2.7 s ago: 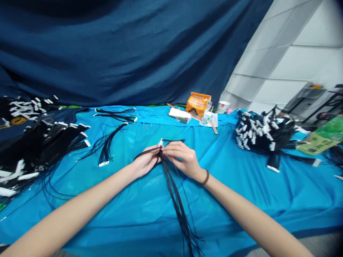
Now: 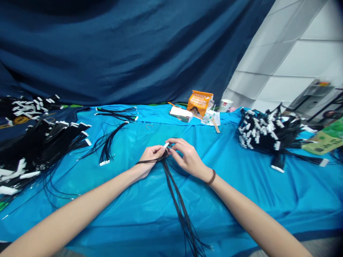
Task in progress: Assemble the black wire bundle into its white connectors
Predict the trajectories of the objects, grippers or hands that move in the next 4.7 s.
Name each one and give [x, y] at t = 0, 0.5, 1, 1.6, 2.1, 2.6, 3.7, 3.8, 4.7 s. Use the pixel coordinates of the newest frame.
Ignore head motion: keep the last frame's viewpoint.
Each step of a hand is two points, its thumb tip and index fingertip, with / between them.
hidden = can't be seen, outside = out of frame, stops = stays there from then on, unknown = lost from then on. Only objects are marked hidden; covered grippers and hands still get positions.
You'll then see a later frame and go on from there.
black wire bundle with white connector: [165, 161] [161, 156] [162, 156] [162, 156] [164, 157] [165, 158] [162, 156] [161, 155] [160, 159]
left hand: [168, 148]/[171, 151] [159, 143]/[161, 143] [162, 146]/[164, 145] [161, 143]/[162, 144] [165, 145]/[164, 146] [166, 147]/[166, 147] [161, 145]/[162, 143] [159, 144]/[161, 143] [162, 147]/[164, 148]
right hand: [172, 151]/[170, 155] [174, 150]/[171, 137] [185, 136]/[186, 137] [176, 151]/[184, 154] [171, 159]/[166, 163] [171, 157]/[168, 162] [170, 151]/[164, 149] [171, 148]/[165, 146] [189, 184]/[185, 183]

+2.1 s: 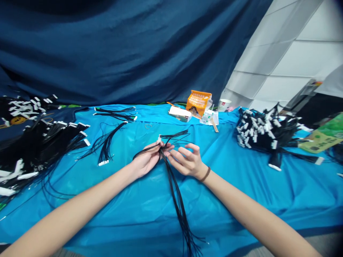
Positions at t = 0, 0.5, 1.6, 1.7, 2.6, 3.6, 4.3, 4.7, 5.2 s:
right hand: [170, 158]/[165, 163] [170, 156]/[167, 161] [169, 150]/[163, 149] [170, 148]/[164, 146] [188, 183]/[184, 182] [172, 151]/[173, 154] [173, 148]/[174, 154] stops

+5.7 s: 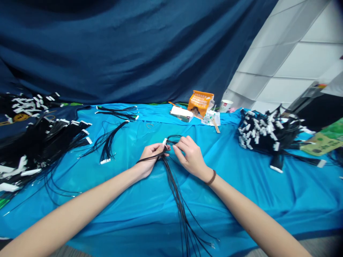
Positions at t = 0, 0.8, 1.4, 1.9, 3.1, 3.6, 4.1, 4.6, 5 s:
right hand: [174, 147]/[175, 153] [175, 147]/[171, 153] [174, 148]/[172, 155] [175, 151]/[169, 146] [205, 125]/[200, 125] [176, 150]/[176, 156] [176, 148]/[176, 156] [173, 150]/[173, 155] [174, 151]/[174, 156]

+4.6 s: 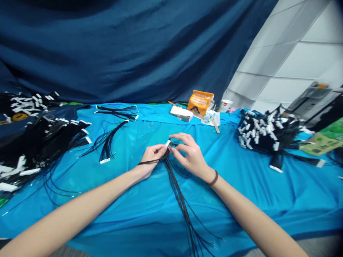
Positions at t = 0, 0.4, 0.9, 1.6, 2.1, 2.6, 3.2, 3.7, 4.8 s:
black wire bundle with white connector: [166, 161] [166, 163] [167, 163] [166, 162] [161, 153] [162, 153] [168, 157] [167, 157] [163, 155]
left hand: [169, 147]/[172, 150] [170, 149]/[173, 151] [171, 149]/[174, 152] [170, 148]/[174, 151] [159, 141]/[161, 141] [160, 141]/[161, 141] [166, 147]/[166, 145] [167, 147]/[167, 145] [162, 143]/[164, 142]
right hand: [173, 150]/[173, 155] [174, 150]/[174, 156] [173, 150]/[174, 155] [172, 149]/[171, 153] [172, 159]/[165, 159] [178, 151]/[172, 151] [171, 155]/[169, 155] [172, 156]/[168, 156] [177, 147]/[173, 146]

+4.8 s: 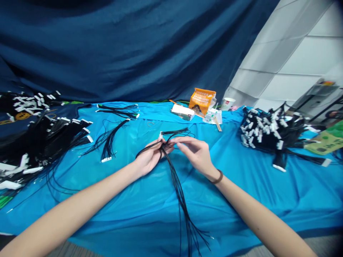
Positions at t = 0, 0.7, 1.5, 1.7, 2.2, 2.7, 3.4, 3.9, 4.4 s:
left hand: [163, 141]/[165, 141] [165, 143]/[166, 143] [165, 143]/[167, 143] [166, 143]/[168, 144] [172, 146]/[175, 151] [167, 145]/[167, 143] [165, 145]/[166, 143] [164, 142]/[165, 143] [164, 140]/[168, 141]
right hand: [178, 146]/[175, 144] [176, 146]/[176, 150] [177, 147]/[174, 146] [177, 147]/[175, 146] [176, 149]/[174, 152] [174, 154]/[168, 151] [170, 158]/[165, 158] [205, 126]/[204, 124] [174, 149]/[175, 155]

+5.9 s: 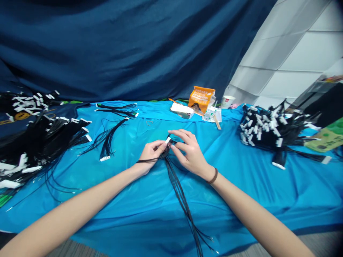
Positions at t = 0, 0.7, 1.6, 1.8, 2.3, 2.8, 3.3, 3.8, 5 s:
left hand: [169, 144]/[172, 145] [161, 139]/[163, 139] [159, 139]/[161, 138] [164, 143]/[165, 142] [165, 143]/[166, 142] [166, 143]/[166, 142] [163, 141]/[164, 140] [162, 141]/[164, 141] [165, 142]/[166, 142]
right hand: [172, 147]/[173, 153] [178, 142]/[172, 137] [174, 148]/[171, 146] [173, 151]/[169, 153] [171, 154]/[167, 155] [171, 154]/[165, 156] [174, 149]/[167, 147] [187, 133]/[182, 131] [175, 144]/[177, 148]

